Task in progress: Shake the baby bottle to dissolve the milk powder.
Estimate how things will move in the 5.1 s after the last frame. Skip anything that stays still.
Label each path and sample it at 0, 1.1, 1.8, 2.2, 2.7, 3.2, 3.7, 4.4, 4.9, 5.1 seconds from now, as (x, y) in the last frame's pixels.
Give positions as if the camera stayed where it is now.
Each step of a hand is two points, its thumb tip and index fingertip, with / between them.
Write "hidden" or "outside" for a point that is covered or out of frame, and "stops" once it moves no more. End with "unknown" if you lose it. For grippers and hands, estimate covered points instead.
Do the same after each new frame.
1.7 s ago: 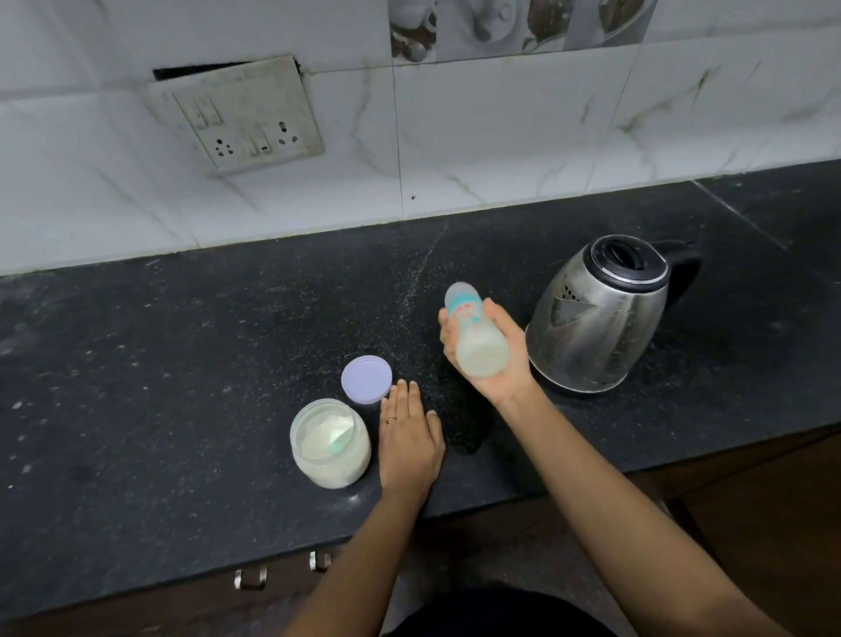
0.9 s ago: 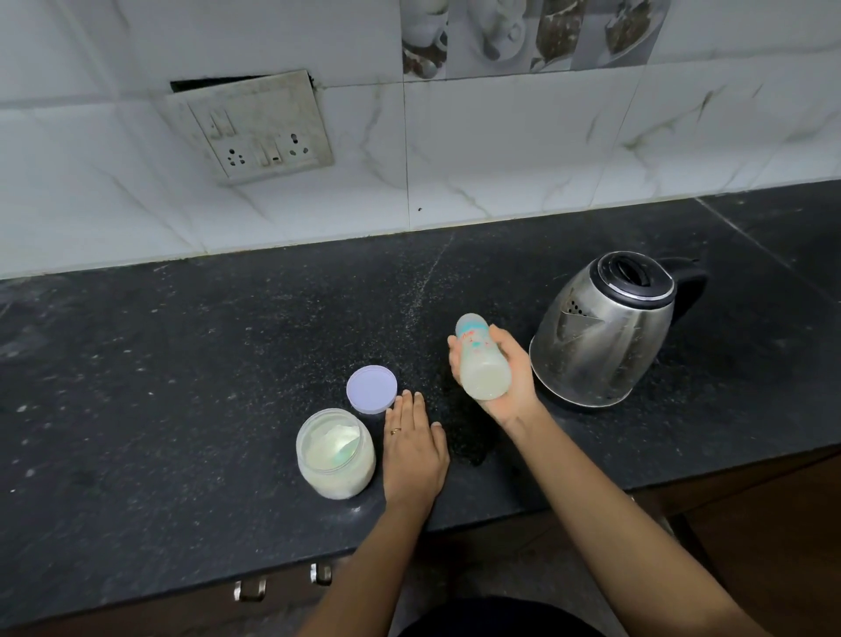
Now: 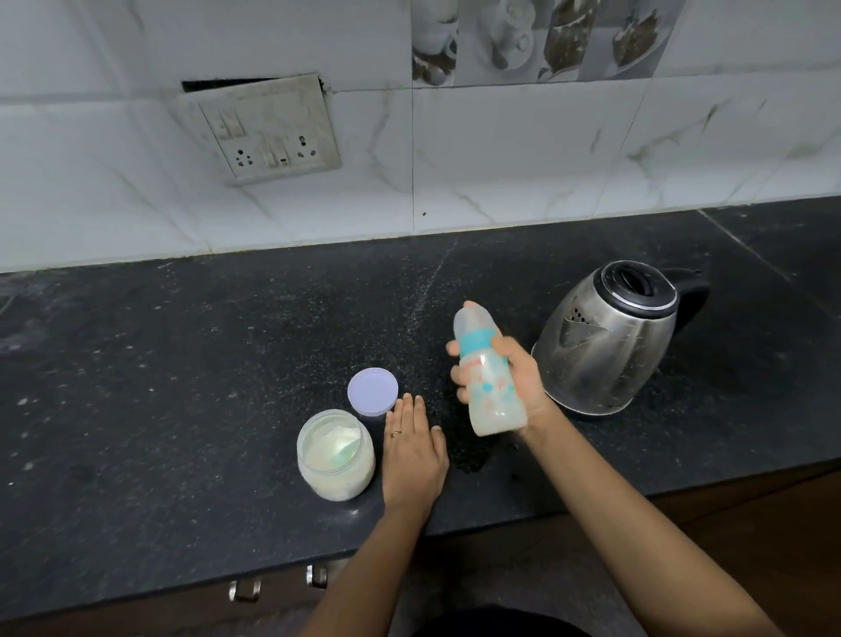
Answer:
baby bottle with teal collar: (488, 372) (455, 364) (471, 345) (443, 362) (463, 357) (478, 352) (484, 355) (502, 390) (501, 357) (499, 342)
right hand: (482, 339)/(454, 330) (446, 337)/(463, 294) (461, 322)/(485, 289) (435, 332)/(445, 283) (461, 331)/(471, 300) (472, 322)/(469, 314) (474, 330)/(463, 328) (481, 336)/(454, 326) (493, 310)/(466, 324) (500, 303)/(473, 316)

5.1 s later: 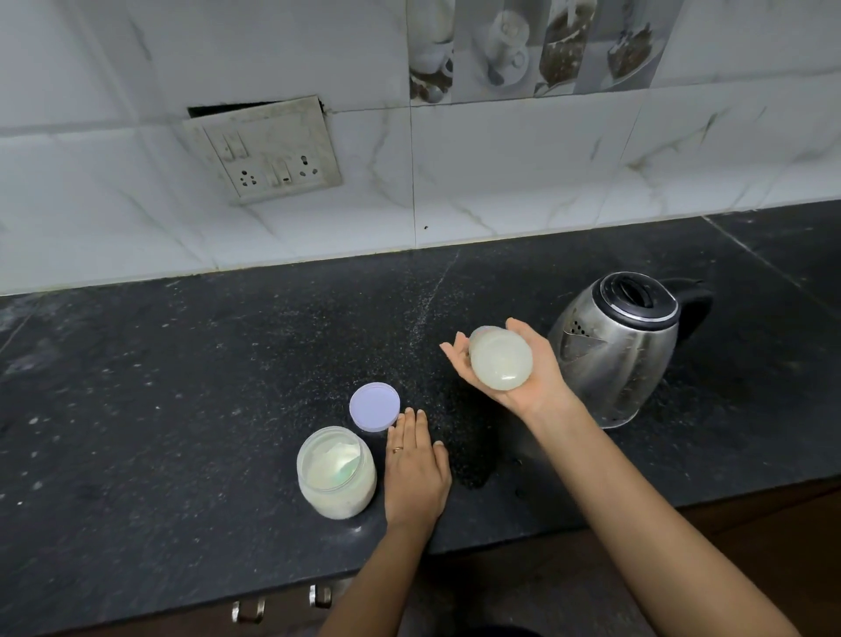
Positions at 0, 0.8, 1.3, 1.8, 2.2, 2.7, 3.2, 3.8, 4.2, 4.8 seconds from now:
baby bottle with teal collar: (498, 356) (509, 347) (497, 355) (490, 372) (489, 376) (495, 371) (497, 369) (495, 384) (491, 377) (494, 392)
right hand: (498, 317)/(472, 330) (506, 309)/(479, 312) (501, 326)/(467, 318) (481, 338)/(458, 339) (480, 342)/(452, 349) (489, 336)/(458, 339) (497, 335)/(462, 333) (488, 356)/(468, 328) (496, 348)/(458, 345) (481, 356)/(456, 350)

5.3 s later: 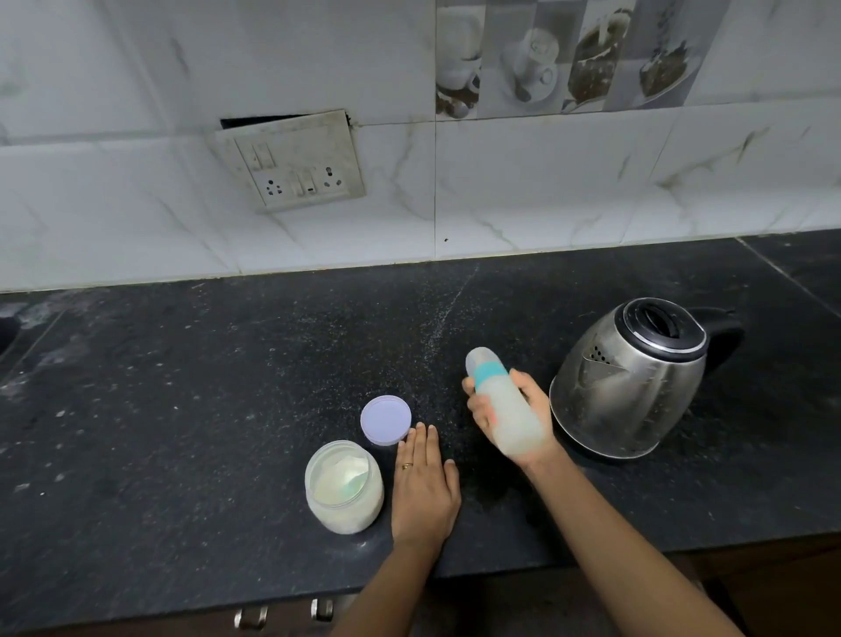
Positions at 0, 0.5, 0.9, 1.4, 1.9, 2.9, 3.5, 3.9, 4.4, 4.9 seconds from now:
baby bottle with teal collar: (505, 403) (496, 395) (493, 409) (505, 411) (500, 398) (505, 388) (524, 396) (503, 368) (491, 369) (509, 368)
right hand: (496, 372)/(468, 371) (495, 365)/(463, 368) (484, 373)/(455, 377) (484, 370)/(460, 379) (488, 366)/(456, 371) (488, 349)/(458, 347) (509, 342)/(476, 345) (517, 339)/(484, 342) (503, 337)/(473, 337) (512, 336)/(475, 338)

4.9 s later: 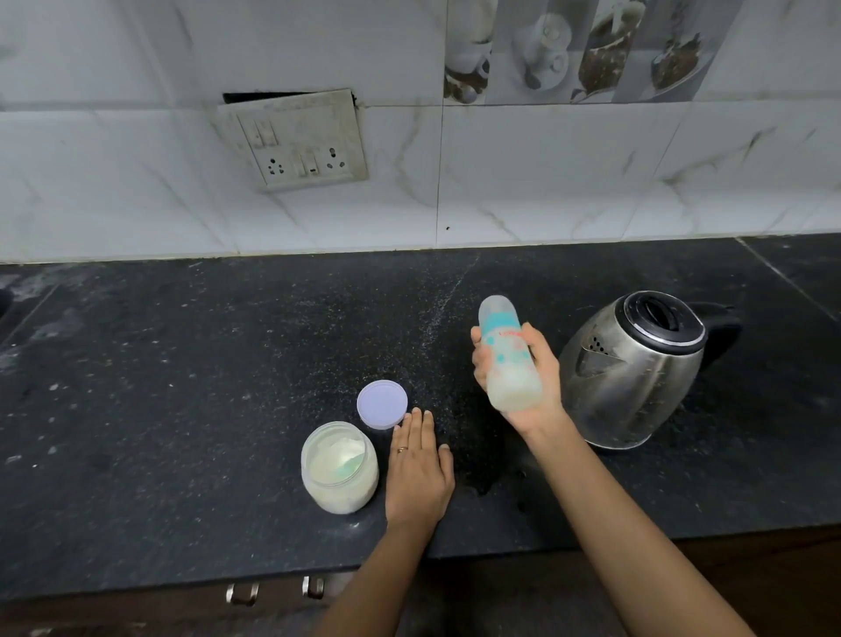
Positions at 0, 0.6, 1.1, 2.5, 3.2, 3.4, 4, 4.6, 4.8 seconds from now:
baby bottle with teal collar: (509, 356) (498, 349) (487, 369) (489, 387) (487, 374) (490, 370) (491, 363) (494, 355) (491, 372)
right hand: (513, 324)/(475, 325) (510, 324)/(469, 319) (483, 341)/(453, 331) (481, 358)/(454, 344) (497, 349)/(462, 347) (493, 341)/(465, 344) (499, 336)/(474, 343) (503, 334)/(474, 336) (484, 342)/(457, 333)

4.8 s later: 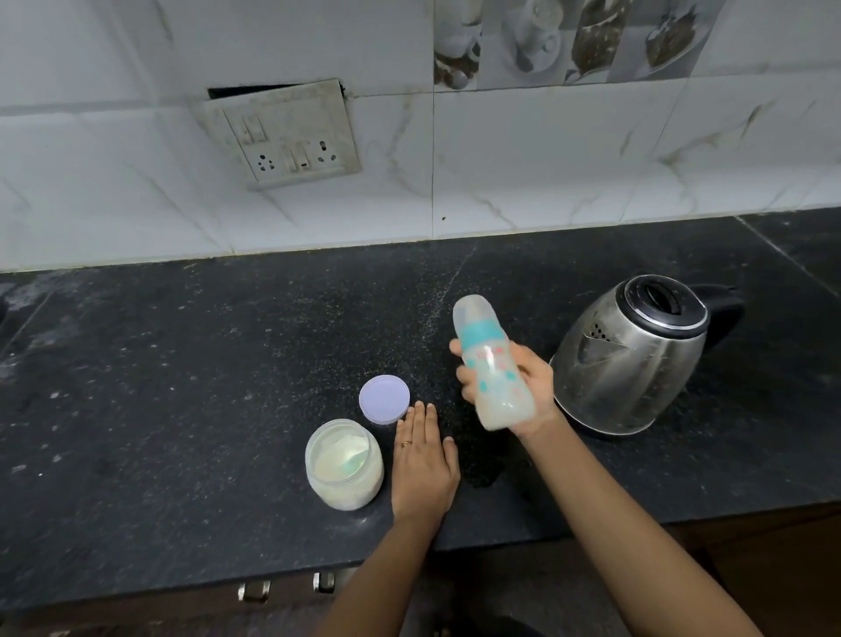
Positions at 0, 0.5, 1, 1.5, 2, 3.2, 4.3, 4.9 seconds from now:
baby bottle with teal collar: (493, 364) (496, 394) (483, 360) (488, 356) (503, 365) (496, 362) (492, 376) (496, 373)
right hand: (485, 334)/(457, 325) (480, 354)/(451, 348) (496, 334)/(455, 333) (498, 328)/(473, 328) (491, 332)/(451, 331) (504, 341)/(470, 333) (509, 345)/(453, 350) (489, 392)/(489, 352)

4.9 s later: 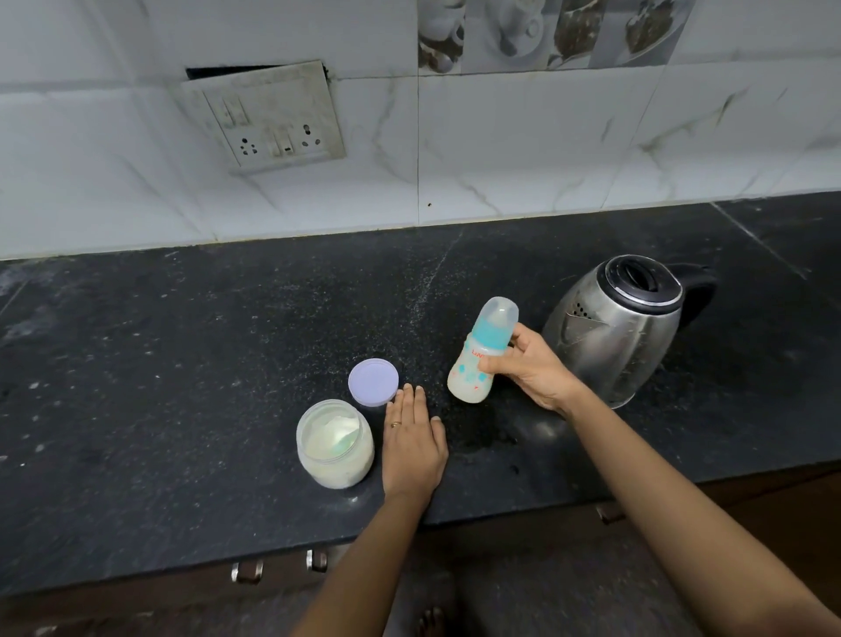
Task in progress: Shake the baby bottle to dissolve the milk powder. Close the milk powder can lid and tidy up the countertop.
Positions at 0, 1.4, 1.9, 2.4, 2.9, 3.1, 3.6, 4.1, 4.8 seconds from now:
baby bottle with teal collar: (482, 351) (473, 380) (473, 380) (473, 380) (473, 380) (473, 380) (473, 380) (473, 380) (460, 356)
round lavender lid: (373, 381) (371, 382) (358, 383) (318, 418) (315, 412) (313, 414) (320, 411) (325, 409) (343, 349)
clear jar of milk powder: (335, 445) (335, 445) (333, 435) (329, 440) (319, 437) (325, 434) (321, 441) (331, 430) (348, 370)
left hand: (432, 417)/(416, 392) (368, 474)/(287, 429) (357, 456)/(313, 407) (352, 447)/(308, 404) (354, 447)/(305, 403) (356, 448)/(305, 402) (355, 440)/(300, 398) (357, 459)/(287, 409) (367, 403)/(324, 365)
right hand: (476, 370)/(476, 332) (356, 416)/(387, 346) (369, 411)/(328, 350) (326, 451)/(280, 422) (271, 464)/(326, 393) (301, 455)/(348, 414) (301, 443)/(307, 402) (395, 451)/(422, 406) (452, 390)/(467, 355)

